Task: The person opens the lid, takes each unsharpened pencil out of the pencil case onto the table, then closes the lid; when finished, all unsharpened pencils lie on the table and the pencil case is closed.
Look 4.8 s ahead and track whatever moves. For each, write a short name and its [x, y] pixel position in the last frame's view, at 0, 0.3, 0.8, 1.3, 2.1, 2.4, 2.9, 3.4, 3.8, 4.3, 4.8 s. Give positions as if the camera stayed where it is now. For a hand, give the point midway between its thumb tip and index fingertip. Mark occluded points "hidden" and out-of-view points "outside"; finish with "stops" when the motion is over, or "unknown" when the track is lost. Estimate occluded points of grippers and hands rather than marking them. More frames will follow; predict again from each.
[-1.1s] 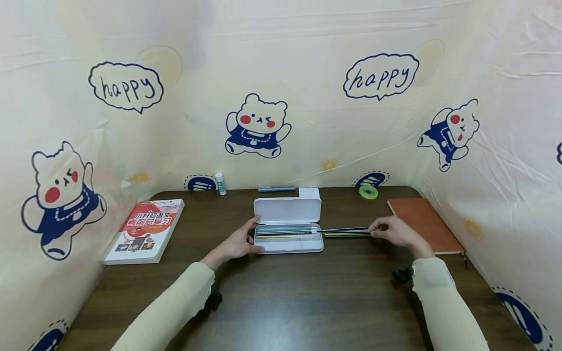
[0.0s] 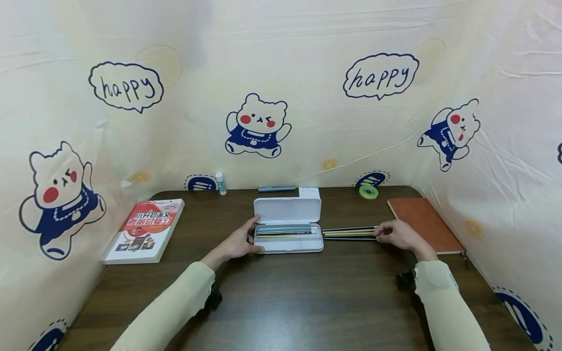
yellow pencil: [287, 235] [287, 235] [287, 235] [287, 235] [287, 235] [287, 235] [288, 235] [295, 233] [313, 229] [342, 230] [354, 239]
right hand: [367, 237] [357, 232] [332, 227] [309, 231] [302, 238] [301, 238] [302, 237] [311, 232] [329, 228] [356, 231] [370, 240]

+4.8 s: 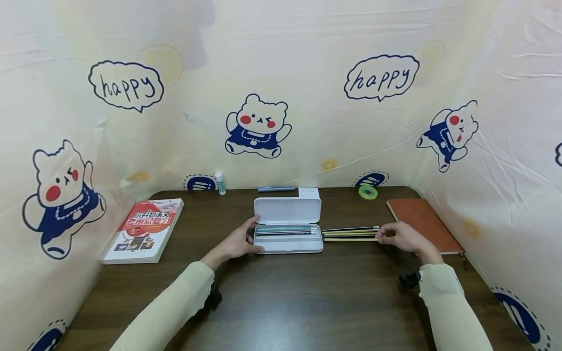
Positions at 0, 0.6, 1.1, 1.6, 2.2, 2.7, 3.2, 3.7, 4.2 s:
right hand: [369, 240] [368, 241] [358, 234] [335, 228] [309, 231] [302, 234] stops

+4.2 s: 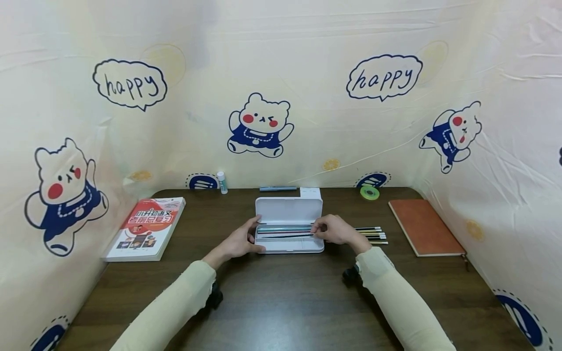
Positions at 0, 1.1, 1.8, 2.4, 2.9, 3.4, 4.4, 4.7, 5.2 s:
black pencil: [290, 236] [338, 231] [356, 242] stops
right hand: [305, 236] [356, 234] [373, 243] [370, 244] [353, 230] [326, 226] [303, 237] stops

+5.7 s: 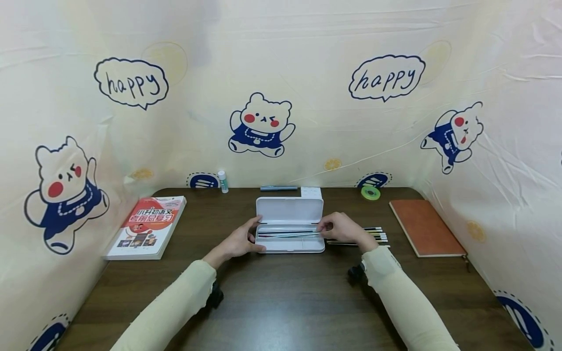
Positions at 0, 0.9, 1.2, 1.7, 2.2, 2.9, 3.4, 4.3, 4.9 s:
teal pencil: [294, 233] [334, 230] [349, 236] [357, 247] stops
right hand: [311, 234] [352, 234] [365, 239] [373, 247] [372, 247] [356, 235] [333, 231] [305, 238] [302, 239]

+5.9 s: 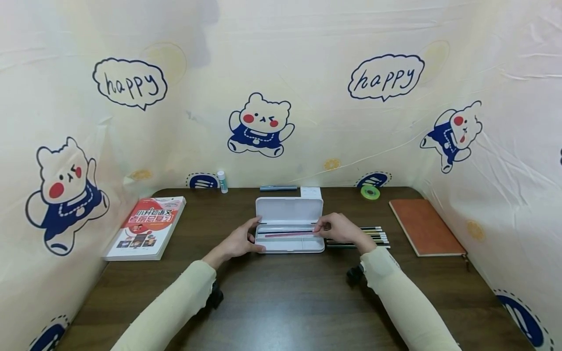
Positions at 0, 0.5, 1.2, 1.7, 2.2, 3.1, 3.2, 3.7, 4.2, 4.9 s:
red pencil: [294, 233] [314, 231] [347, 238] [356, 247] stops
right hand: [308, 234] [329, 233] [361, 242] [370, 248] [371, 250] [349, 235] [345, 233] [318, 229] [306, 231] [302, 239]

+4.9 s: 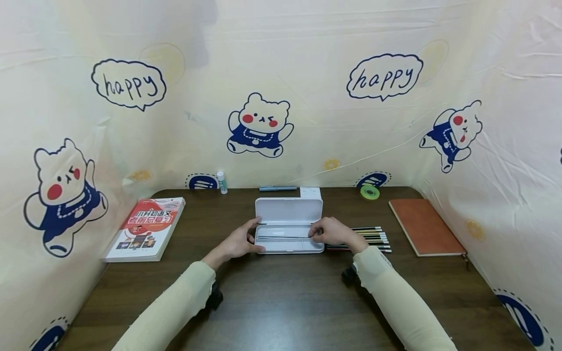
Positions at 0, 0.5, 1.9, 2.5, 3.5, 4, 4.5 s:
dark blue pencil: [288, 237] [289, 238] [312, 234] [344, 241] [356, 252] stops
right hand: [302, 239] [302, 240] [328, 236] [359, 242] [369, 252] [364, 244] [343, 225]

